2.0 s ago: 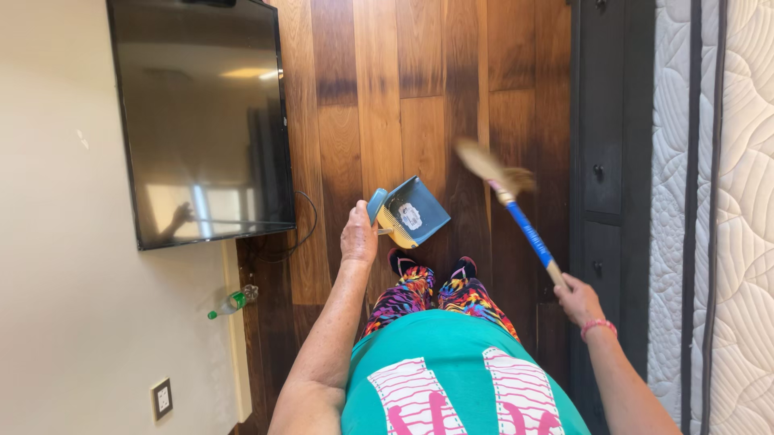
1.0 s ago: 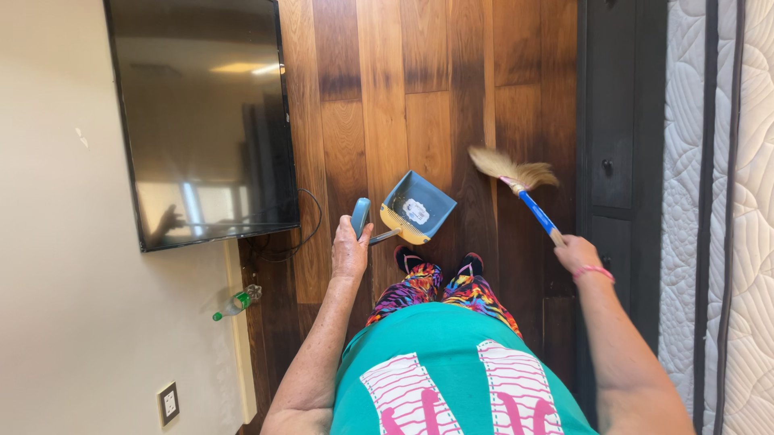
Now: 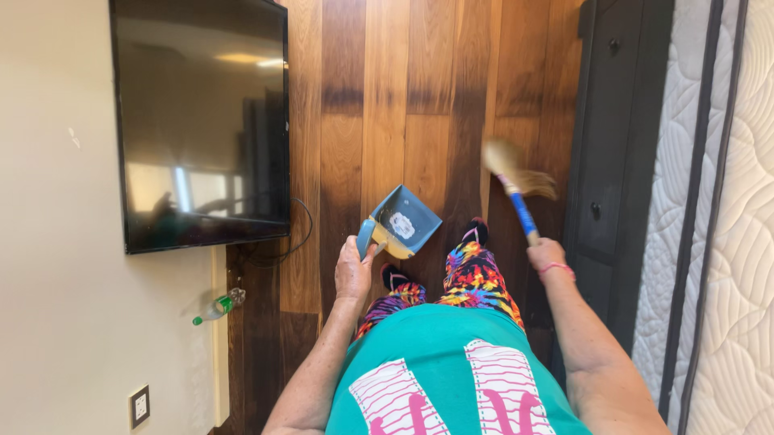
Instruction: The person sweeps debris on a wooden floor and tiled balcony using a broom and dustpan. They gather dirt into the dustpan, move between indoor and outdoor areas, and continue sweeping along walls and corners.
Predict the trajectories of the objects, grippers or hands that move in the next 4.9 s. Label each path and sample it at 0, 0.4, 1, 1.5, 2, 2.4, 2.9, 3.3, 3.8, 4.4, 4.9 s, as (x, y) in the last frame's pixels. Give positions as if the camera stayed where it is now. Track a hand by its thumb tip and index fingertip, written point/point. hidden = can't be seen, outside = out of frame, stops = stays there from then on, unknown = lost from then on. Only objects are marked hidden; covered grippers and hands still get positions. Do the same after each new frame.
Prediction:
straw broom with blue handle: (513, 191) (470, 196) (605, 56) (516, 18) outside outside outside outside outside outside outside
blue and yellow long-handled dustpan: (402, 226) (448, 195) (483, 41) outside outside outside outside outside outside outside outside
left hand: (374, 245)/(359, 244) (400, 206)/(381, 206) (448, 81)/(430, 79) outside outside outside outside outside outside outside outside
right hand: (529, 246)/(529, 242) (567, 240)/(559, 229) (622, 124)/(620, 125) (608, 76)/(602, 73) outside outside outside outside outside outside outside

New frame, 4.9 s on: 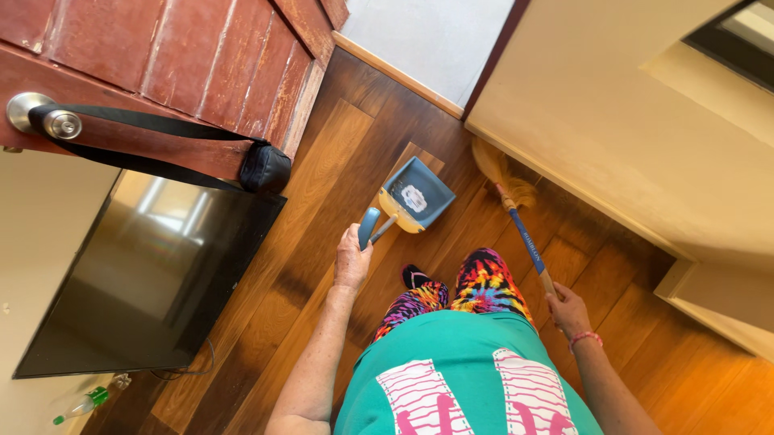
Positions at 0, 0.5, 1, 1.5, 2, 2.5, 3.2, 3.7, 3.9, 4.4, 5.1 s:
straw broom with blue handle: (509, 205) (444, 128) (404, 72) (348, 14) outside outside outside outside outside outside outside
blue and yellow long-handled dustpan: (412, 198) (347, 108) (321, 32) (304, 4) outside outside outside outside outside outside outside
left hand: (369, 241)/(362, 231) (319, 145)/(309, 136) (277, 57)/(265, 45) (260, 26)/(248, 20) outside outside outside outside outside outside outside
right hand: (546, 293)/(551, 281) (482, 169)/(478, 173) (437, 99)/(436, 101) (393, 55)/(395, 53) (446, 11)/(451, 15) outside outside outside outside outside outside

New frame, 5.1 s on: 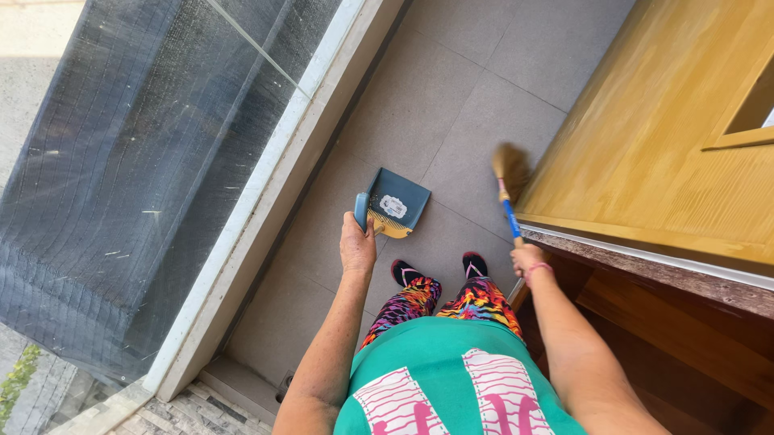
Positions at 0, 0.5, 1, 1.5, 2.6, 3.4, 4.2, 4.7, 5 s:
straw broom with blue handle: (504, 197) (455, 154) (488, 127) (554, 69) outside outside outside outside outside
blue and yellow long-handled dustpan: (393, 207) (386, 198) (396, 126) (411, 67) (411, 20) outside outside outside outside
left hand: (372, 218)/(359, 222) (362, 220)/(351, 226) (365, 158)/(353, 168) (368, 93)/(352, 100) (345, 62)/(334, 72) (343, 36)/(330, 35) outside outside outside
right hand: (508, 249)/(510, 250) (517, 245)/(517, 230) (505, 179)/(507, 179) (576, 145)/(575, 148) (551, 46)/(552, 45) outside outside outside outside

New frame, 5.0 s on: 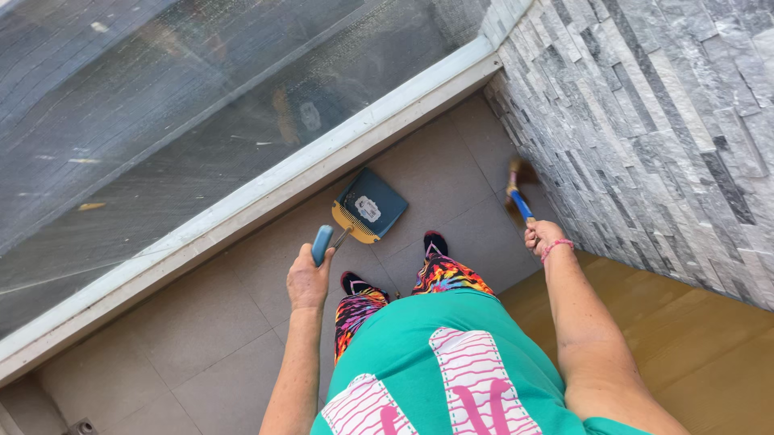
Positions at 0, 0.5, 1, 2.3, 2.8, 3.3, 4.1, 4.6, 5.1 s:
straw broom with blue handle: (513, 192) (551, 230) (498, 146) (486, 161) (526, 194) (509, 154) (526, 235) (488, 229) (444, 204)
blue and yellow long-handled dustpan: (366, 209) (415, 171) (418, 167) (422, 172) (424, 171) (424, 170) (420, 179) (379, 215) (360, 220)
left hand: (332, 248)/(315, 260) (406, 202)/(387, 203) (410, 174)/(391, 173) (411, 170)/(394, 168) (411, 170)/(394, 172) (411, 170)/(396, 170) (390, 197)/(379, 190) (351, 241)/(341, 233) (325, 254)/(313, 250)
right hand: (523, 218)/(526, 222) (566, 271)/(568, 273) (518, 204)/(521, 207) (551, 255)/(549, 238) (532, 244)/(533, 246) (545, 224)/(545, 227) (569, 333)/(569, 339) (504, 282)/(503, 282) (523, 275)/(526, 259)

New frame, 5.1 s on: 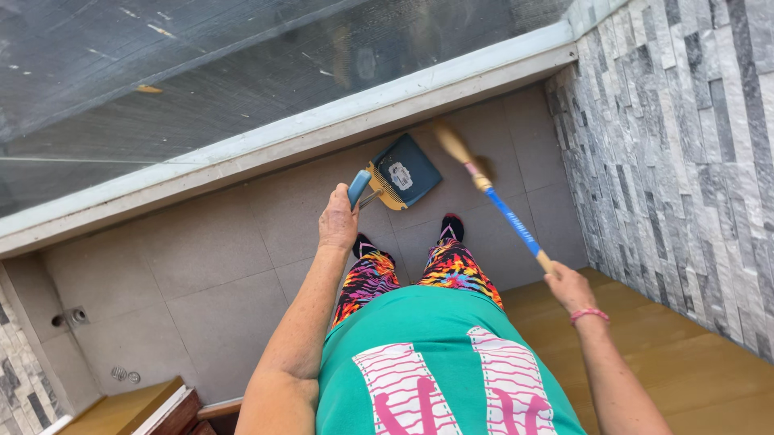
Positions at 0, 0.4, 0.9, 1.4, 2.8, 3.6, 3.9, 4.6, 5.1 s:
straw broom with blue handle: (483, 184) (505, 152) (388, 202) (511, 239) (492, 287) (378, 232) (368, 216) (359, 271) (356, 289)
blue and yellow long-handled dustpan: (400, 175) (355, 192) (329, 198) (320, 197) (301, 250) (227, 267) (207, 267) (211, 264) (214, 270)
left hand: (357, 201)/(346, 193) (321, 218)/(307, 214) (292, 212)/(278, 210) (284, 221)/(274, 212) (232, 269)/(221, 262) (167, 289)/(154, 285) (152, 295)/(141, 294) (147, 300)/(136, 293) (149, 297)/(141, 290)
right hand: (545, 273)/(551, 259) (524, 195)/(527, 196) (459, 246)/(458, 239) (513, 299)/(522, 301) (493, 338)/(497, 338) (416, 311)/(427, 297) (382, 263)/(391, 262) (392, 360)/(401, 345) (363, 334)/(368, 332)

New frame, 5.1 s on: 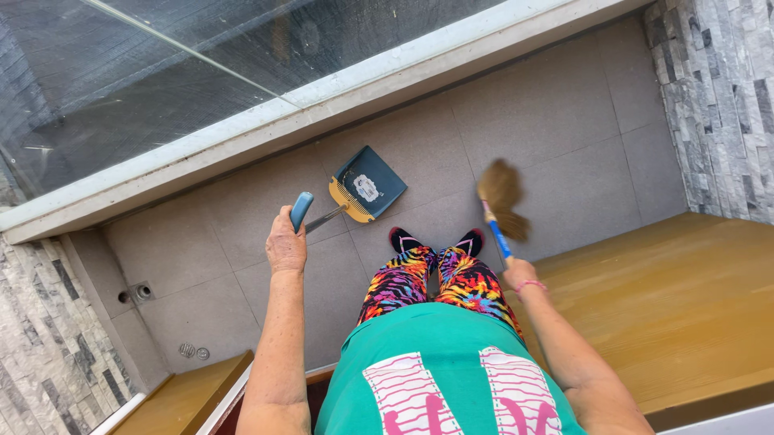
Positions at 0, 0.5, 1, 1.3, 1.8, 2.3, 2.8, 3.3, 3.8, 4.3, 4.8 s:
straw broom with blue handle: (491, 219) (429, 204) (460, 165) (400, 187) (567, 196) (452, 110) (384, 130) (364, 149) (361, 239) (419, 307) (443, 290)
blue and yellow long-handled dustpan: (365, 187) (361, 190) (355, 193) (348, 194) (335, 190) (351, 165) (360, 170) (387, 234) (449, 290) (505, 288) (563, 279)
left hand: (301, 218)/(292, 210) (298, 219)/(289, 209) (299, 220)/(292, 211) (298, 222)/(290, 213) (299, 222)/(289, 211) (301, 202)/(288, 193) (334, 220)/(317, 217) (441, 304)/(430, 315) (538, 320)/(535, 334) (616, 299)/(618, 313) (700, 283)/(703, 291)
right hand: (505, 265)/(507, 263) (508, 267)/(509, 252) (493, 224)/(496, 222) (491, 249)/(491, 234) (586, 243)/(587, 250) (505, 130)/(509, 132) (498, 100)/(487, 90) (479, 92)/(463, 81) (424, 154)/(411, 150) (435, 214)/(431, 215) (461, 234)/(458, 232)

